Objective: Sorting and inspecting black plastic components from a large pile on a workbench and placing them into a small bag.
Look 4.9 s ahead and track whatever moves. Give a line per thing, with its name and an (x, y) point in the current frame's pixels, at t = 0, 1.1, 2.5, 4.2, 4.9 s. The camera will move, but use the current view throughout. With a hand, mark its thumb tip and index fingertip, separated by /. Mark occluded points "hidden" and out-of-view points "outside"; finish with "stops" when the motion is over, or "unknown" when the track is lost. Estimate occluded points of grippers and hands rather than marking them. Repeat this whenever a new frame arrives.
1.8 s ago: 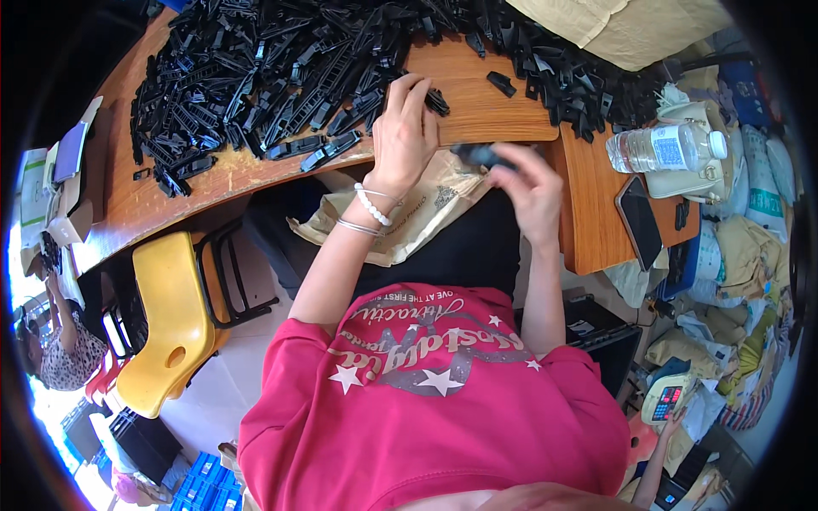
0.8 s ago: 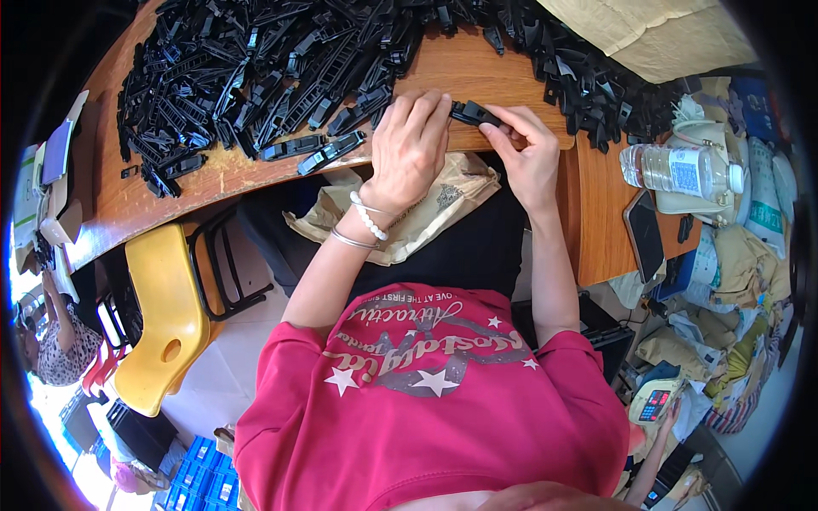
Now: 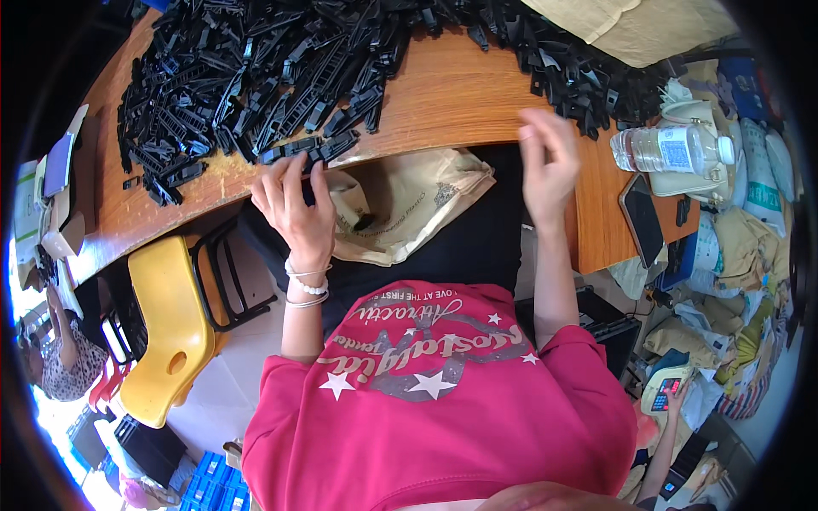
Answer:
long black plastic part: (330, 151) (427, 129) (427, 130) hidden hidden
small black plastic clip: hidden (496, 96) (463, 128) hidden hidden
long black plastic part: hidden (387, 99) (387, 99) (416, 128) hidden
small black plastic clip: hidden (475, 74) (475, 74) (438, 127) hidden
long black plastic part: hidden (413, 96) (413, 96) (413, 96) (445, 117)
left hand: (321, 164)/(306, 150) (412, 134)/(414, 116) (409, 138)/(414, 120) (411, 139)/(413, 120) (435, 126)/(441, 109)
right hand: (522, 133)/(522, 119) (488, 105)/(502, 90) (465, 142)/(464, 121) (452, 136)/(445, 114) (511, 94)/(501, 75)

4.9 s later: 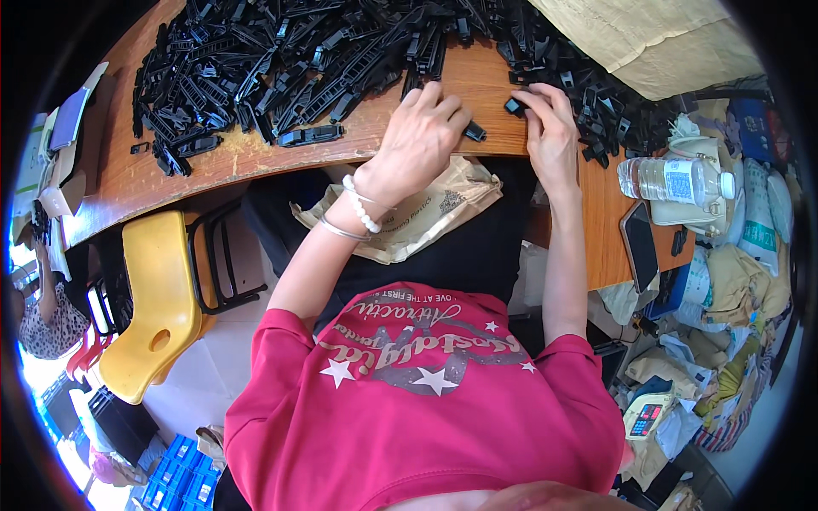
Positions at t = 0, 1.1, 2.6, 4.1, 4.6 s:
small black plastic clip: (515, 106) (477, 133) hidden hidden hidden
long black plastic part: hidden (409, 86) (429, 101) hidden hidden
long black plastic part: hidden hidden hidden (434, 87) (460, 131)
small black plastic clip: hidden hidden hidden (498, 76) (517, 99)
left hand: (452, 132)/(460, 116) (442, 137)/(445, 119) (443, 133)/(449, 116) (425, 105)/(419, 90) (448, 137)/(463, 114)
right hand: (528, 110)/(520, 91) (484, 147)/(484, 125) (497, 98)/(509, 80) (497, 85)/(507, 75) (525, 90)/(507, 84)

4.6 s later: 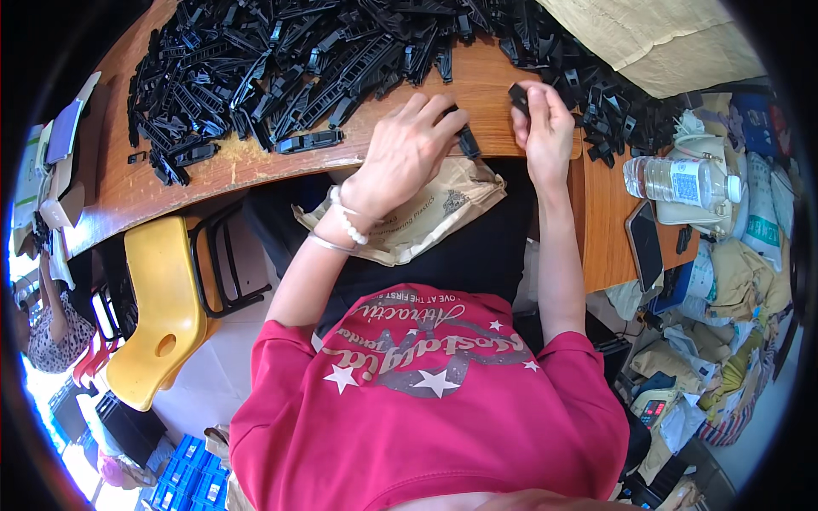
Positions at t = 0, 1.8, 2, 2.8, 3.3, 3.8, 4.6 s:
long black plastic part: hidden (479, 87) (471, 100) (489, 113) (440, 189) hidden hidden
small black plastic clip: hidden (563, 120) (556, 123) (523, 118) (463, 187) hidden hidden
long black plastic part: hidden hidden hidden hidden hidden (445, 78) (462, 120)
small black plastic clip: hidden hidden hidden hidden hidden (554, 103) (491, 127)
left hand: (450, 139)/(466, 116) (462, 113)/(466, 103) (461, 113)/(484, 88) (473, 115)/(481, 100) (450, 90)/(440, 73) (454, 107)/(440, 95) (446, 123)/(451, 100)
right hand: (528, 89)/(510, 83) (566, 130)/(574, 123) (555, 129)/(555, 121) (517, 129)/(517, 109) (461, 193)/(464, 168) (554, 109)/(560, 105) (487, 141)/(494, 117)

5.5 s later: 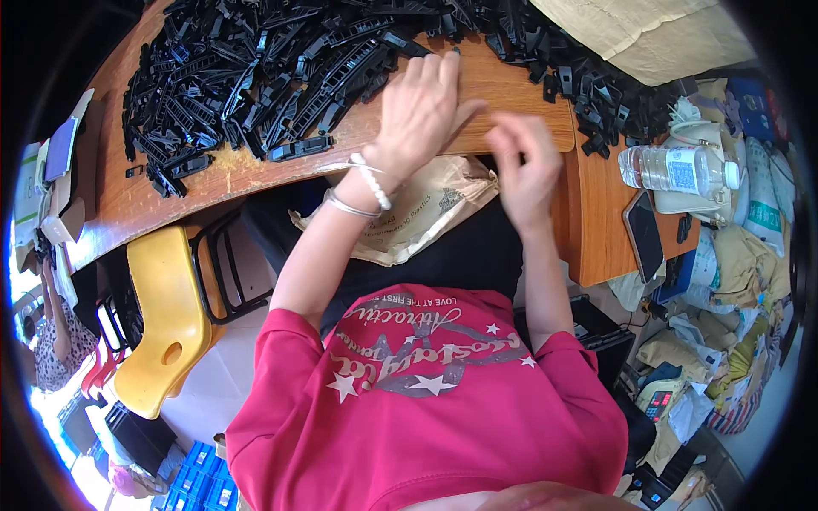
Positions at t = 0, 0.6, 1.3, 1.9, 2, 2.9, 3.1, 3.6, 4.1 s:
long black plastic part: (455, 70) (463, 95) (461, 136) (468, 145) (472, 145) hidden hidden hidden hidden
small black plastic clip: hidden (530, 97) (513, 117) (489, 158) (494, 160) hidden hidden hidden hidden
bunch of small black plastic clips: hidden hidden hidden hidden hidden (597, 123) (600, 120) (563, 94) (534, 81)
left hand: (472, 99)/(457, 67) (471, 123)/(468, 119) (452, 144)/(444, 112) (446, 143)/(450, 123) (446, 140)/(449, 121) (438, 119)/(438, 97) (479, 105)/(481, 78) (551, 138)/(570, 73) (521, 113)/(526, 58)
right hand: (487, 141)/(496, 122) (523, 102)/(536, 86) (513, 133)/(522, 118) (489, 174)/(499, 154) (496, 176)/(505, 157) (535, 153)/(533, 138) (614, 116)/(621, 104) (581, 69)/(593, 66) (529, 66)/(542, 53)

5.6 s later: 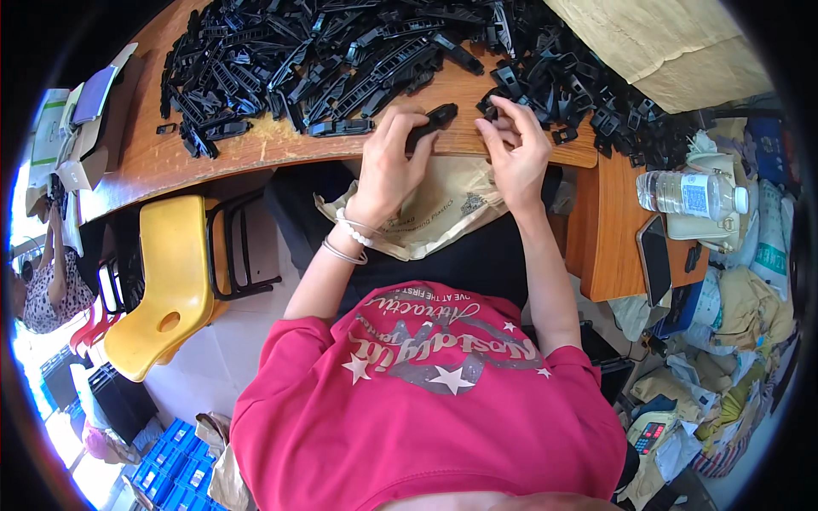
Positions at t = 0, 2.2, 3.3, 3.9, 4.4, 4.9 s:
long black plastic part: (429, 125) (421, 185) hidden hidden hidden hidden
small black plastic clip: (489, 105) (435, 188) hidden hidden hidden hidden
long black plastic part: hidden (415, 77) (431, 128) (433, 130) (442, 135) (448, 138)
left hand: (431, 137)/(422, 122) (420, 84)/(412, 65) (418, 139)/(419, 121) (415, 139)/(420, 121) (424, 142)/(429, 123) (426, 145)/(436, 126)
right hand: (479, 124)/(490, 103) (479, 152)/(472, 134) (477, 106)/(477, 89) (477, 111)/(465, 94) (478, 152)/(480, 128) (471, 157)/(474, 135)

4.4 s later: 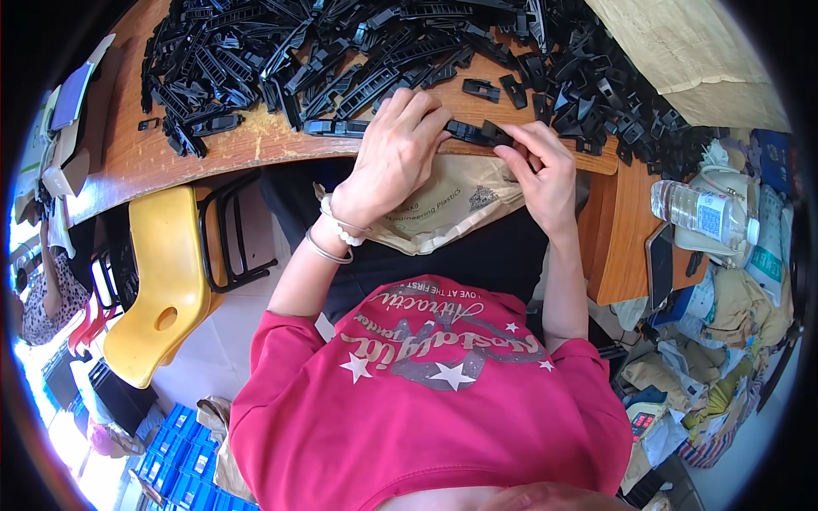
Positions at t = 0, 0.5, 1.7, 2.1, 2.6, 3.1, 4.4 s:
long black plastic part: (337, 128) (337, 128) (423, 131) (412, 131) hidden hidden hidden
small black plastic clip: (481, 89) (481, 89) (486, 117) (436, 132) hidden hidden hidden
long black plastic part: hidden hidden (402, 88) (402, 88) (409, 84) (437, 126) (413, 186)
small black plastic clip: (514, 91) (514, 91) (514, 91) (514, 91) (518, 86) (510, 97) (427, 185)
left hand: (441, 137)/(448, 117) (443, 140)/(456, 122) (396, 141)/(396, 124) (406, 143)/(406, 128) (408, 104)/(396, 92) (419, 135)/(416, 118) (378, 116)/(372, 101)
right hand: (498, 151)/(502, 125) (491, 155)/(495, 133) (481, 131)/(485, 108) (446, 143)/(442, 120) (511, 94)/(521, 90) (512, 109)/(503, 84) (517, 129)/(528, 117)

